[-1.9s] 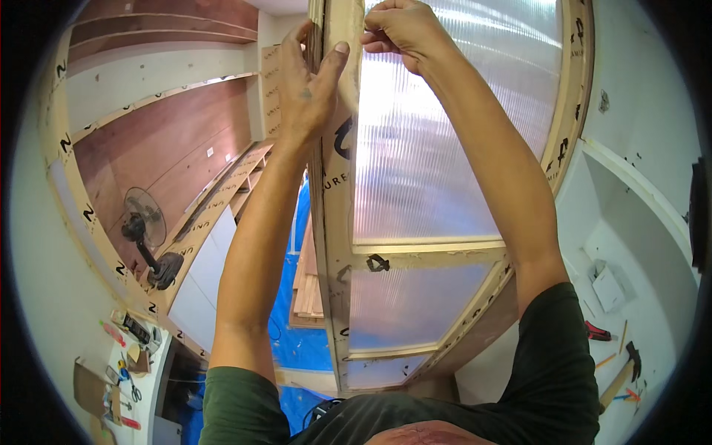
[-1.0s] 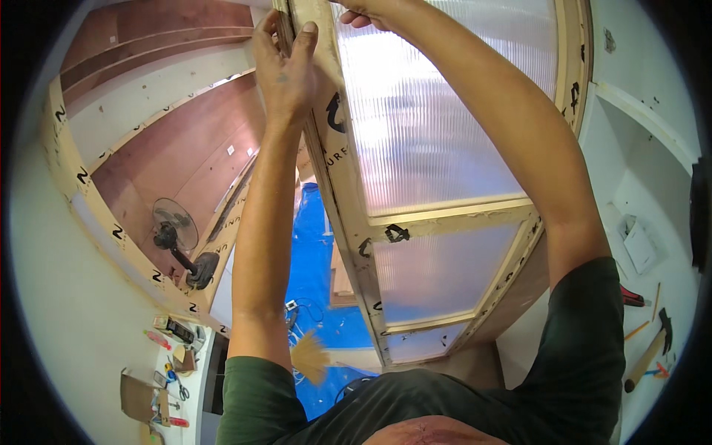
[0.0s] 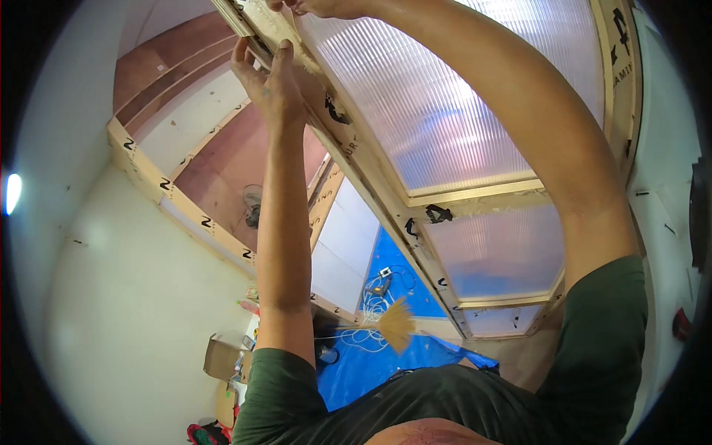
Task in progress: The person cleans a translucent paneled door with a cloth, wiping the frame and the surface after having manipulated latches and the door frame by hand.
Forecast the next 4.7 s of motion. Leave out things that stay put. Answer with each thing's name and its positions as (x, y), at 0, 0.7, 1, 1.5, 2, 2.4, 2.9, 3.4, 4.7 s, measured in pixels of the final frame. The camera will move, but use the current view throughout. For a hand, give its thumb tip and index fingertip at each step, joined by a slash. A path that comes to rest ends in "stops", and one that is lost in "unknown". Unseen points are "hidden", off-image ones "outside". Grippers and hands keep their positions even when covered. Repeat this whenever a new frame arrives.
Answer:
thin beige edging strip: (300, 31) (310, 35) (317, 38) (318, 41) (322, 42) (330, 49) (331, 51) stops
left hand: (285, 41)/(247, 39) (294, 49)/(248, 44) (278, 50)/(249, 21) (274, 54)/(272, 20) (286, 44)/(297, 27) (315, 69)/(314, 55) (299, 58)/(302, 54) (285, 64)/(298, 52) (311, 58)/(314, 49)
right hand: (291, 1)/(291, 4) (304, 3)/(312, 3) (336, 0)/(345, 4) (336, 3)/(346, 8) (342, 7)/(344, 9) (366, 7)/(368, 14) (372, 9)/(371, 15) stops

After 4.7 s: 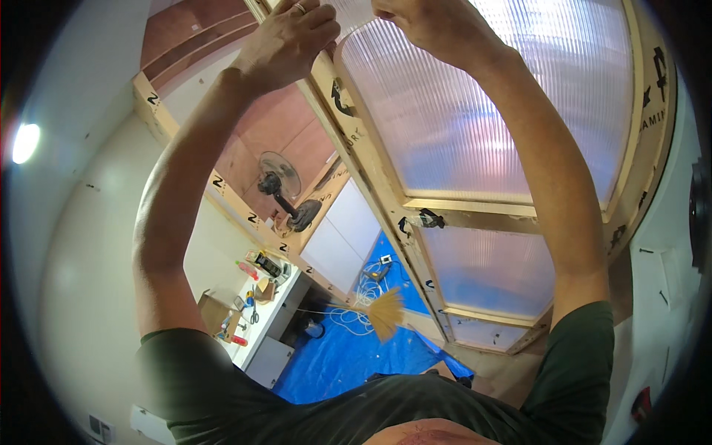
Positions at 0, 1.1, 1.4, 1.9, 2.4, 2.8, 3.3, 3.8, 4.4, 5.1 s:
thin beige edging strip: (340, 44) (337, 40) (319, 23) (311, 14) (313, 7) (316, 7) (331, 44) (329, 39) stops
small wooden block: hidden hidden (191, 117) (266, 227) (267, 205) (252, 52) (288, 2) outside (291, 17) (328, 68)
right hand: (387, 5)/(391, 10) (364, 8)/outside outside (318, 23)/(320, 18) (313, 36)/(319, 18) (315, 46)/(325, 18) (324, 89)/(335, 53) (320, 86)/(337, 47) (327, 73)/(331, 53) outside

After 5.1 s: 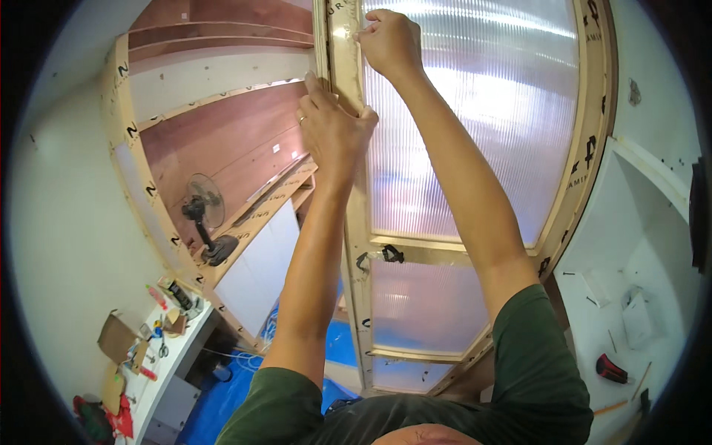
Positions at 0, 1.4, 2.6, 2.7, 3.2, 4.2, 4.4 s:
small wooden block: (348, 106) (367, 122) hidden hidden hidden hidden hidden
left hand: (363, 112)/(307, 75) (382, 135)/(332, 88) (303, 318)/(302, 327) (302, 373)/(300, 381) (312, 355)/(311, 363) (305, 337)/(305, 345) (308, 334)/(307, 341)
right hand: (355, 33)/(370, 18) (384, 100)/(389, 101) (370, 256)/(372, 239) (359, 255)/(363, 239) (396, 261)/(398, 245) (580, 71)/(598, 48) (582, 29)/(606, 12)

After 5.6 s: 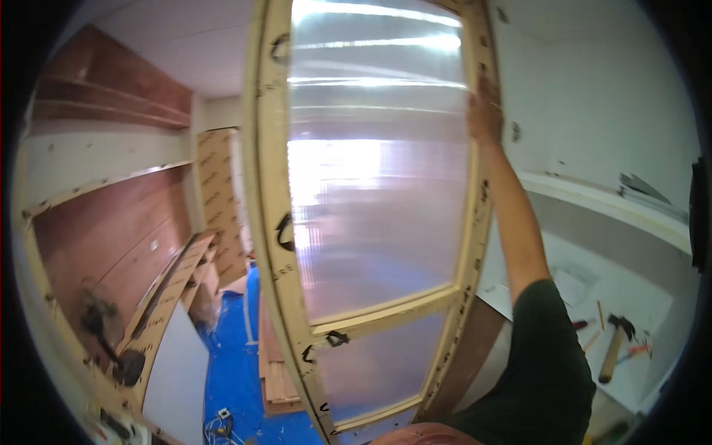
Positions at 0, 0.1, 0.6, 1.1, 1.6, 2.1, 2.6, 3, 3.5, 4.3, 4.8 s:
clear printed protective film: (336, 338) (336, 338) (336, 338) (336, 338) (336, 338) (336, 338) (336, 338) (336, 338) (336, 338) (334, 339) (398, 338)
left hand: (277, 429)/(280, 436) (276, 422)/(279, 428) (326, 195)/(295, 144) (282, 236)/(261, 194) (230, 203)/(226, 181) (321, 336)/(319, 324) (392, 332)/(389, 313) (409, 316)/(416, 298) (405, 321)/(413, 310) (419, 316)/(420, 311) (387, 334)/(391, 330)
right hand: (470, 97)/(480, 77) (476, 102)/(486, 82) (464, 100)/(473, 82) (355, 159)/(356, 129) (261, 272)/(256, 229) (355, 344)/(350, 338) (406, 329)/(401, 317) (423, 312)/(428, 299) (423, 314)/(426, 312) (425, 300)/(429, 305) (415, 335)/(411, 331)

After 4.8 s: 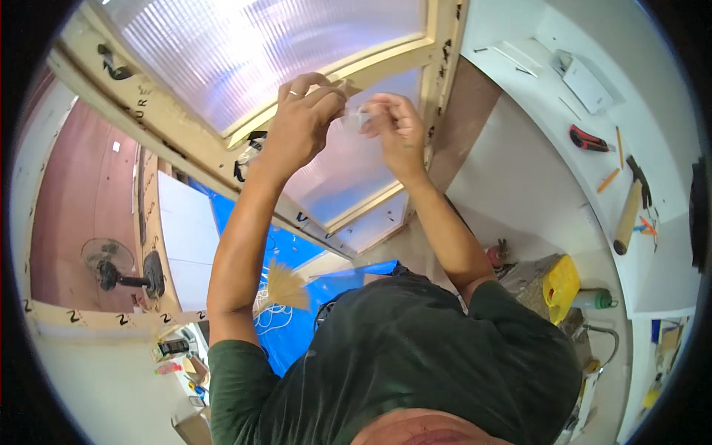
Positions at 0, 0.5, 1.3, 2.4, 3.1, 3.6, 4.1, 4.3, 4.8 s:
clear printed protective film: (350, 118) (187, 323) (268, 146) (246, 145) (212, 201) (220, 176) (235, 185) (222, 180) (225, 185)
left hand: (332, 115)/(337, 107) (130, 337)/(117, 323) (280, 140)/(255, 145) (252, 153)/(244, 157) (220, 206)/(206, 207) (207, 169)/(203, 182) (234, 187)/(233, 201) (199, 188)/(200, 198) unknown
right hand: (375, 109)/(370, 103) (286, 154)/(278, 130) (320, 116)/(307, 108) (295, 138)/(290, 129) (264, 178)/(258, 172) (258, 130)/(244, 121) (145, 107)/(160, 95) (140, 109)/(152, 101) (145, 114)/(156, 106)

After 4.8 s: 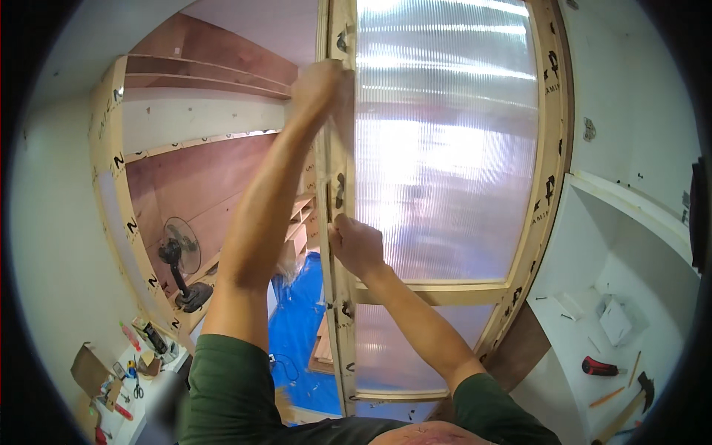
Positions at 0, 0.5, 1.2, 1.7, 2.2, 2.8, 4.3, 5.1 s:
clear printed protective film: (336, 306) (336, 306) (336, 306) hidden hidden (348, 305) (336, 273) (330, 255)
left hand: (353, 73)/(333, 81) (360, 16)/(334, 19) (326, 0)/(322, 4) (329, 156)/(343, 157) (330, 185)/(338, 186) (320, 226)/(347, 225) (337, 252)/(328, 260) (335, 251)/(328, 261)
right hand: (332, 227)/(340, 229) (333, 227)/(339, 227) (334, 230)/(339, 231) (327, 233)/(330, 231) (320, 242)/(322, 242) (353, 310)/(354, 307) (326, 198)/(336, 196) (350, 117)/(352, 115)

